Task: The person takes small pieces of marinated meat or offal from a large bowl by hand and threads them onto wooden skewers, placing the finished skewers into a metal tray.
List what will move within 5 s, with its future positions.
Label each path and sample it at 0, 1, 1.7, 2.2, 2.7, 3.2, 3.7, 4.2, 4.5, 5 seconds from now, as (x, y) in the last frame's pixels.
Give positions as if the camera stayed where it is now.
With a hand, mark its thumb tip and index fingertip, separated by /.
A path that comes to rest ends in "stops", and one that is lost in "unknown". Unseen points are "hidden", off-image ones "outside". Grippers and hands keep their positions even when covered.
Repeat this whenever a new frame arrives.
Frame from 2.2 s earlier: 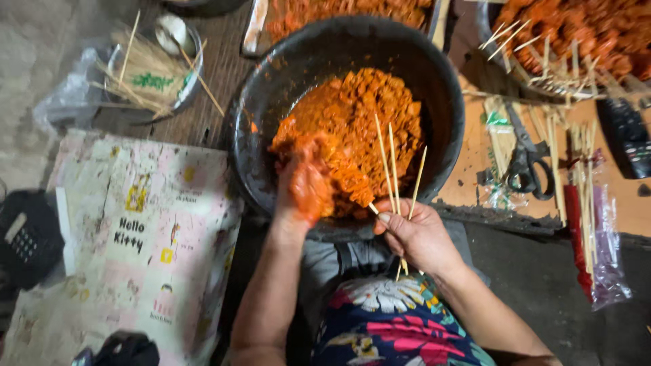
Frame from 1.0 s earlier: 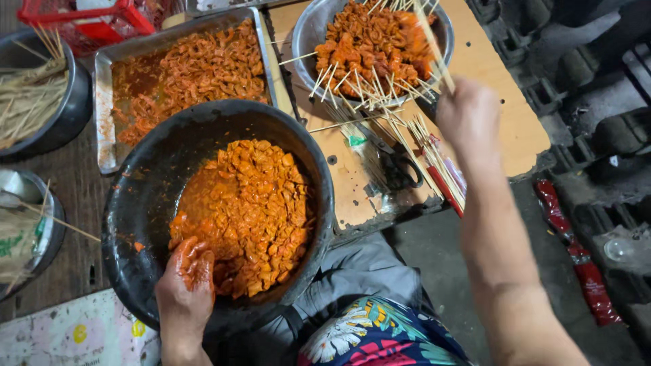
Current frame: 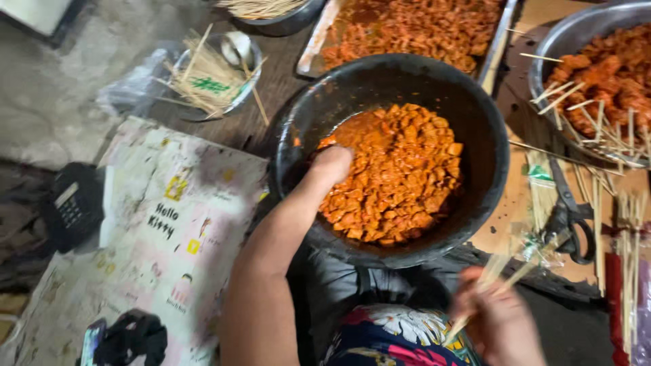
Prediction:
wooden skewer for marinated meat: (486, 280) (395, 222) (398, 228) (413, 215) (418, 221) (413, 214) (398, 218) (397, 224) (400, 230) (420, 204)
wooden skewer for marinated meat: hidden (417, 223) (416, 216) (438, 214) (442, 221) (437, 215) (421, 218) (415, 219) (417, 217) (448, 202)
bare wooden skewer: (524, 270) (449, 232) (449, 222) (475, 222) (476, 231) (470, 224) (450, 227) (445, 226) (447, 223) (488, 213)
left hand: (342, 165)/(345, 161) (346, 164)/(353, 156) (371, 191)/(377, 180) (321, 161)/(327, 152) (332, 173)/(332, 168) (354, 161)/(357, 157) (353, 158)/(361, 151) (359, 175)/(368, 163) (368, 196)/(382, 181) (308, 149)/(314, 137)
right hand: (481, 284)/(468, 276) (425, 271)/(418, 266) (422, 266)/(416, 262) (437, 273)/(432, 277) (441, 270)/(433, 262) (436, 268)/(431, 271) (425, 266)/(418, 268) (422, 267)/(416, 269) (421, 265)/(415, 265) (441, 254)/(433, 247)

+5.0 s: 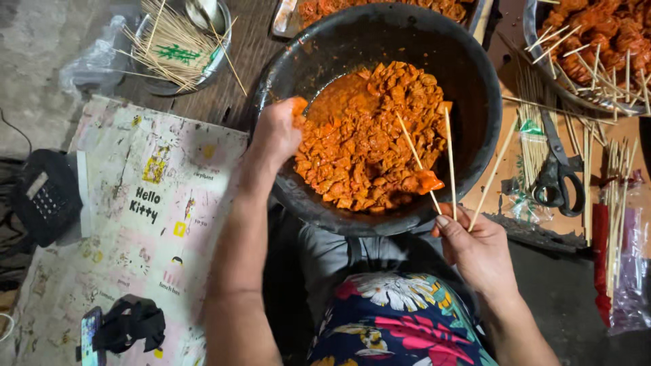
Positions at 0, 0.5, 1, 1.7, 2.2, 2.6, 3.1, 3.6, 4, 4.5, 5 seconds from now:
wooden skewer for marinated meat: (421, 169) (416, 176) (404, 180) (382, 187) (377, 190) (372, 186) (382, 176) (407, 179) (411, 177) (408, 176) (382, 182)
wooden skewer for marinated meat: (451, 165) (444, 173) (429, 176) (404, 184) (401, 186) (396, 178) (411, 169) (436, 176) (439, 177) (436, 175) (407, 179)
bare wooden skewer: (493, 174) (485, 184) (465, 185) (433, 188) (430, 188) (426, 182) (445, 174) (470, 183) (472, 185) (472, 183) (439, 185)
left hand: (299, 115)/(306, 101) (308, 137)/(310, 133) (306, 144)/(308, 141) (337, 116)/(341, 107) (336, 125)/(336, 116) (339, 129)/(335, 123) (366, 163)/(367, 153) (330, 182)/(334, 167) (331, 149)/(334, 148) (311, 126)/(318, 114) (334, 127)/(335, 110)
right hand: (443, 219)/(435, 213) (436, 226)/(430, 219) (429, 229)/(422, 220) (411, 231)/(406, 234) (407, 233)/(400, 232) (399, 229)/(391, 223) (409, 223)/(400, 219) (431, 228)/(421, 222) (433, 228)/(424, 223) (429, 226)/(421, 221) (412, 230)/(404, 225)

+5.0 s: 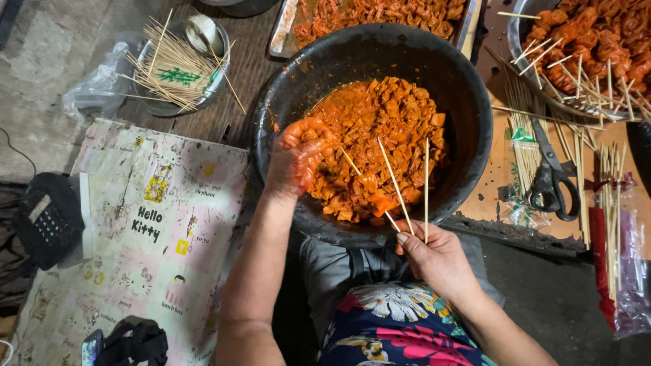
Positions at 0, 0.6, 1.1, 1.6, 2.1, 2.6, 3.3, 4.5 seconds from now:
wooden skewer for marinated meat: (371, 191) (378, 188) (373, 190) (371, 181) (356, 195) (360, 192) (355, 201) (355, 198)
wooden skewer for marinated meat: (396, 187) (403, 184) (397, 183) (397, 173) (385, 190) (388, 188) (382, 197) (381, 180)
bare wooden skewer: (426, 191) (433, 187) (428, 185) (431, 175) (417, 190) (418, 191) (411, 198) (408, 179)
left hand: (321, 140)/(322, 124) (333, 142)/(335, 128) (334, 141)/(336, 127) (309, 141)/(312, 132) (311, 141)/(315, 130) (310, 145)/(316, 134) (319, 160)/(324, 151) (348, 175)/(348, 169)
right hand: (403, 236)/(396, 232) (410, 236)/(402, 232) (402, 234)/(393, 232) (402, 224)/(392, 220) (395, 239)/(386, 235) (397, 239)/(389, 234) (397, 243)/(387, 238) (379, 233)/(376, 234)

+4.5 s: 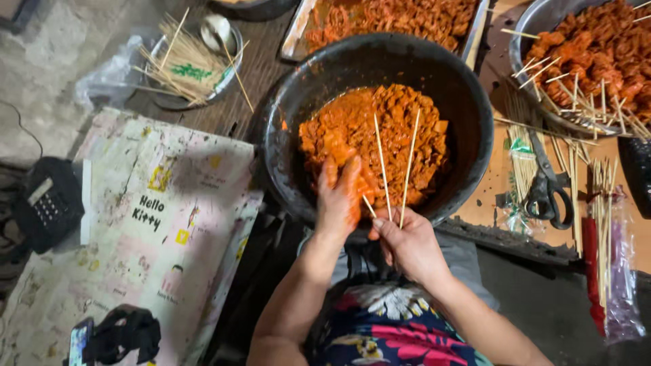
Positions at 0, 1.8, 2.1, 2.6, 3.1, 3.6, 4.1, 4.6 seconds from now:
wooden skewer for marinated meat: (382, 168) hidden (486, 169) (452, 182) (403, 191) (408, 182) (411, 176) (379, 178)
bare wooden skewer: (410, 168) hidden (512, 191) (492, 190) (437, 198) (446, 186) (447, 176) (417, 181)
left hand: (350, 161)/(350, 155) (295, 142)/(297, 137) (316, 147)/(319, 147) (322, 144)/(325, 137) (347, 147)/(354, 137) (350, 141)/(353, 133) (365, 143)/(367, 132) (308, 131)/(311, 120)
right hand: (378, 221)/(375, 222) (574, 192)/(567, 205) (488, 225)/(482, 212) (464, 236)/(454, 232) (430, 240)/(423, 229) (434, 232)/(430, 221) (437, 224)/(434, 214) (409, 226)/(406, 218)

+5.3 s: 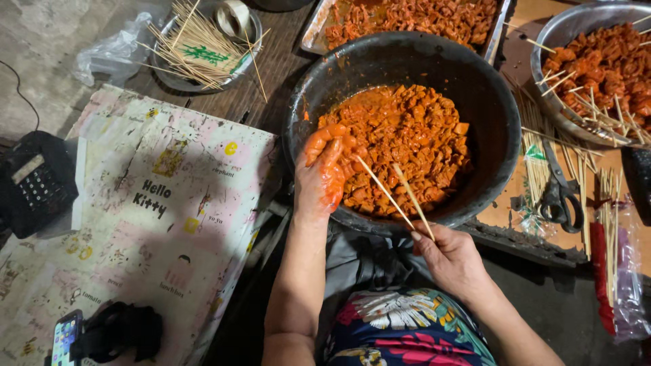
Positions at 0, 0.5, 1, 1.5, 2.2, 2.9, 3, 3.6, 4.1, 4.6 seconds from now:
wooden skewer for marinated meat: (387, 194) (379, 201) (379, 206) (383, 207) (380, 205) (385, 176) (393, 179) (432, 183) (421, 189) (397, 203)
bare wooden skewer: (414, 202) (391, 205) (387, 208) (386, 209) (387, 205) (414, 175) (421, 179) (466, 189) (453, 197) (424, 208)
left hand: (335, 142)/(339, 130) (342, 149)/(344, 138) (349, 159)/(352, 148) (336, 158)/(337, 150) (349, 166)/(355, 157) (322, 150)/(318, 128) (314, 144)/(314, 126) (322, 170)/(326, 170) (319, 198)/(322, 196) (347, 176)/(354, 166)
right hand: (417, 238)/(411, 231) (414, 239)/(409, 229) (417, 242)/(406, 224) (404, 239)/(401, 229) (403, 239)/(399, 231) (412, 226)/(410, 230) (414, 225)/(410, 231) (445, 232)/(440, 231) (438, 239)/(433, 236) (421, 248)/(414, 243)

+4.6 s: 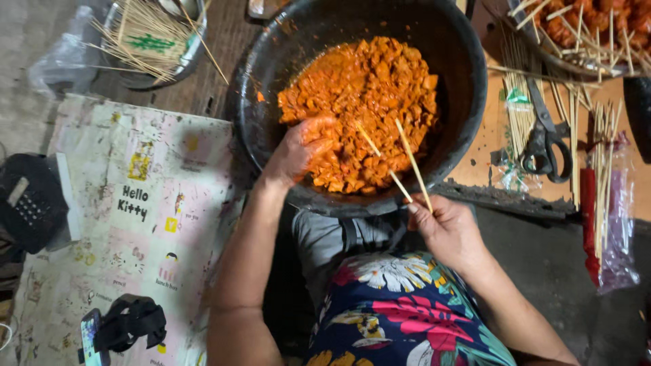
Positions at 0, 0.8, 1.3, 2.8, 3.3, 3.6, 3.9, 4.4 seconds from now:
wooden skewer for marinated meat: (384, 164) (359, 171) (377, 169) (453, 145) (442, 149) (440, 152) (435, 150) (404, 161)
bare wooden skewer: (414, 166) (388, 164) (402, 166) (496, 163) (481, 167) (477, 168) (474, 166) (442, 169)
left hand: (329, 143)/(336, 131) (328, 129)/(331, 118) (351, 143)/(352, 122) (397, 106)/(404, 93) (309, 118)/(311, 114) (343, 88)/(350, 80) (353, 120)/(357, 121) (324, 127)/(325, 116)
right hand: (414, 208)/(407, 204) (388, 208)/(381, 207) (404, 207)/(397, 212) (469, 202)/(460, 196) (462, 204)/(453, 198) (461, 204)/(453, 200) (456, 203)/(449, 198) (433, 213)/(425, 206)

